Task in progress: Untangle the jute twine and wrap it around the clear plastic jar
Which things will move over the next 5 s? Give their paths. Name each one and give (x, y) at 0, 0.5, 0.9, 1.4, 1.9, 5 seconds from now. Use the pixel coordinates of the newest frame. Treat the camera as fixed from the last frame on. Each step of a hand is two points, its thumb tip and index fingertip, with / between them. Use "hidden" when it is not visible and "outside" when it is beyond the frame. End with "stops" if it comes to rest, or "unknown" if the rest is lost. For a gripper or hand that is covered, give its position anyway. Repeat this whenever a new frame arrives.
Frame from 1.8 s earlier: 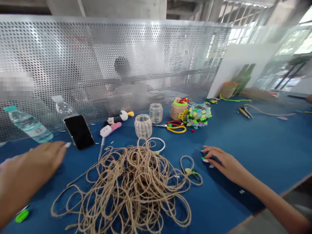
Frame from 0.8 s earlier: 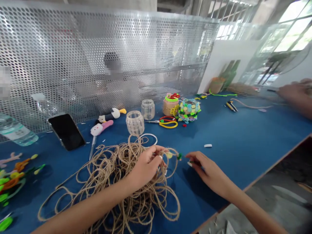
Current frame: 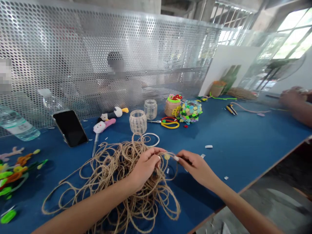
tangled jute twine: (124, 179) (124, 178) (123, 179) (123, 178) (119, 179) (161, 182)
small dark green craft leaf: (188, 161) (196, 168) hidden hidden hidden hidden
small pale yellow craft leaf: (167, 157) (165, 155) (167, 158) (150, 148) (145, 139) hidden
left hand: (160, 159)/(165, 154) (156, 158)/(161, 153) (154, 158)/(160, 153) (125, 193)/(132, 173) (110, 198)/(119, 177) outside/(152, 206)
right hand: (177, 156)/(178, 160) (184, 155)/(187, 167) (168, 159)/(171, 164) (171, 153)/(168, 155) (144, 146)/(148, 144) (172, 180)/(169, 179)

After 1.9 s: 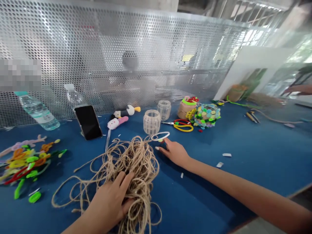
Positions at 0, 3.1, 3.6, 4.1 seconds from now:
tangled jute twine: (129, 175) (174, 185) (218, 172) (262, 158)
left hand: (125, 194)/(133, 175) outside/(177, 211) (128, 213)/(142, 191) (149, 211)/(167, 198)
right hand: (159, 147)/(162, 145) (193, 186)/(188, 184) unknown

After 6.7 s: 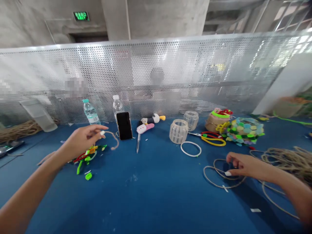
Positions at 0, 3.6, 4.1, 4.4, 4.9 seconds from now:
tangled jute twine: (288, 166) outside outside outside outside
right hand: (225, 169)/(228, 165) outside outside (283, 173)/(262, 154) (228, 159)/(222, 159)

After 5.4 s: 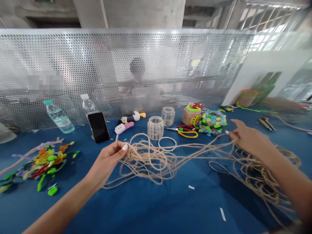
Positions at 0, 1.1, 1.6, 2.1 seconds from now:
tangled jute twine: (239, 162) (193, 161) (191, 163) hidden
left hand: (131, 148)/(128, 152) (41, 161)/(42, 163) (51, 155)/(61, 151) (123, 178)/(131, 167)

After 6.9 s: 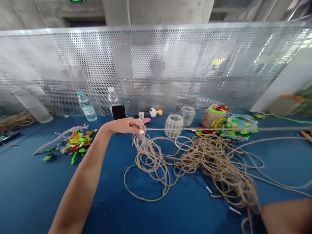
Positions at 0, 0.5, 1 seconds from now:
left hand: (143, 132)/(142, 135) (173, 147)/(176, 137) (155, 143)/(159, 145)

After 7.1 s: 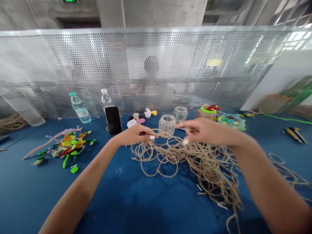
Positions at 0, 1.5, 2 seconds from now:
tangled jute twine: (202, 159) (211, 167) (172, 173)
left hand: (155, 139)/(158, 139) (173, 140)/(175, 134) (129, 154)/(132, 152)

